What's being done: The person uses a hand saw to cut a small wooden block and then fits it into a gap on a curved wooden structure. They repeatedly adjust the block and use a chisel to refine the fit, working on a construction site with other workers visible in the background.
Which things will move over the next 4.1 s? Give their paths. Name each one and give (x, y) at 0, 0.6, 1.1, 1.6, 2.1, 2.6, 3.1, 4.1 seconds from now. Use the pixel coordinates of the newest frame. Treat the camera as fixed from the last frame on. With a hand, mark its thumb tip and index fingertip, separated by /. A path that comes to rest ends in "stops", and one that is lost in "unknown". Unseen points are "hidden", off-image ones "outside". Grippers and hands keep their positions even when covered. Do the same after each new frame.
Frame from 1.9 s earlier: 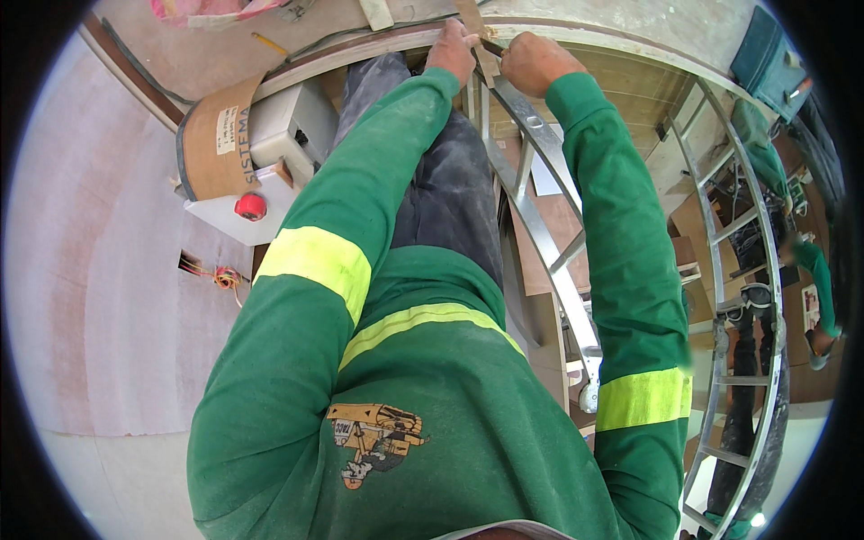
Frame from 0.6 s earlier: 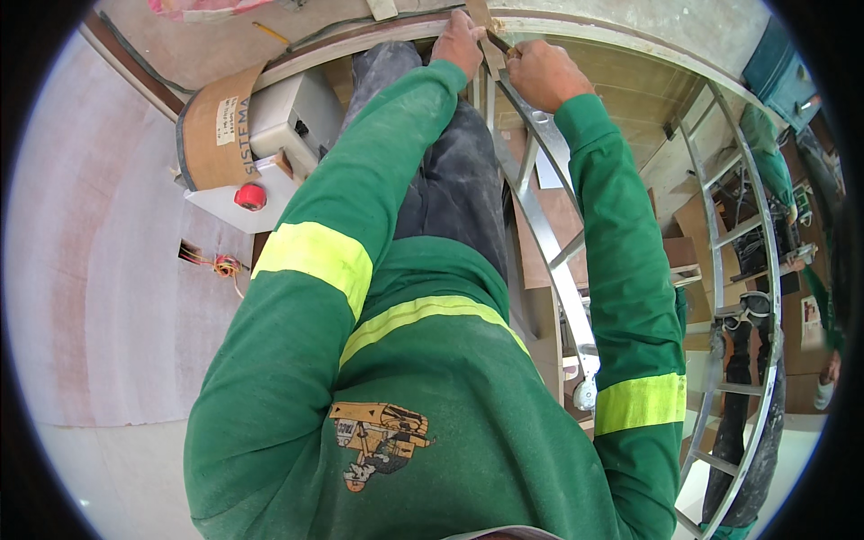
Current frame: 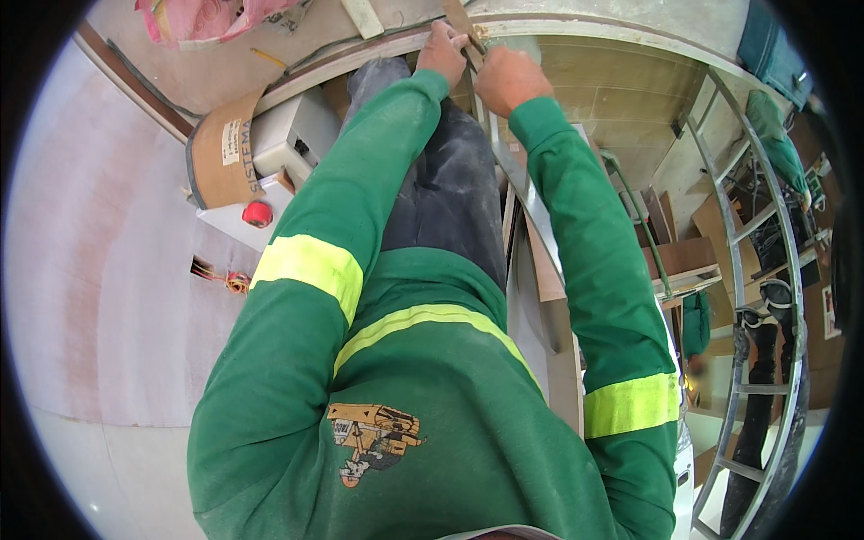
metal chisel: (479, 47) (501, 51) (534, 100) (519, 115) (533, 144) (517, 94) (440, 160) (307, 297)
small wooden block: hidden (436, 30) (443, 25) hidden hidden hidden hidden (252, 399)
left hand: (464, 40)/(450, 36) (429, 26)/(433, 29) (434, 28)/(452, 13) (342, 107)/(350, 104) (311, 125)/(322, 113) (298, 269)/(301, 253) (287, 388)/(278, 380) (259, 402)/(251, 393)
right hand: (488, 70)/(494, 72) (510, 73)/(519, 63) (537, 130)/(553, 106) (517, 140)/(523, 127) (530, 149)/(530, 161) (513, 85)/(522, 102) (483, 105)/(507, 116) (340, 305)/(329, 289)

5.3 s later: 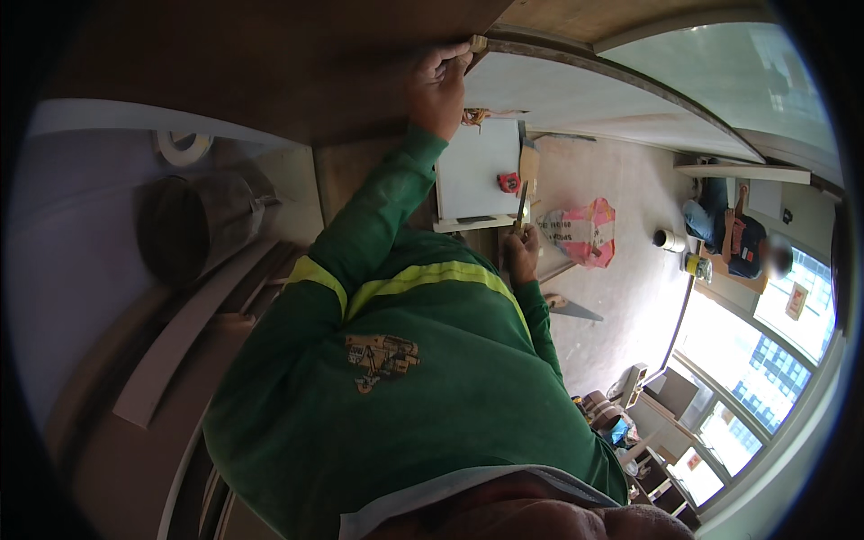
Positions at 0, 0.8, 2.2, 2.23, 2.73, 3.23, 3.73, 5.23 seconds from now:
metal chisel: (521, 216) (515, 215) (536, 173) (540, 164) (518, 38) (539, 20) (541, 23) (537, 31)
small wooden block: (478, 43) (482, 45) (466, 38) (465, 38) (486, 41) (496, 31) (498, 34) (489, 43)
left hand: (469, 55)/(466, 50) (478, 60)/(472, 52) (461, 38)/(457, 42) (462, 40)/(458, 43) (480, 41)/(472, 38) (487, 64)/(488, 41) (493, 68)/(491, 43) (482, 67)/(481, 44)
right hand: (509, 234)/(514, 229) (504, 237)/(512, 229) (517, 177)/(519, 175) (519, 169)/(522, 164) (500, 50)/(505, 33) (517, 33)/(518, 31) (515, 32)/(514, 36) (506, 36)/(510, 48)

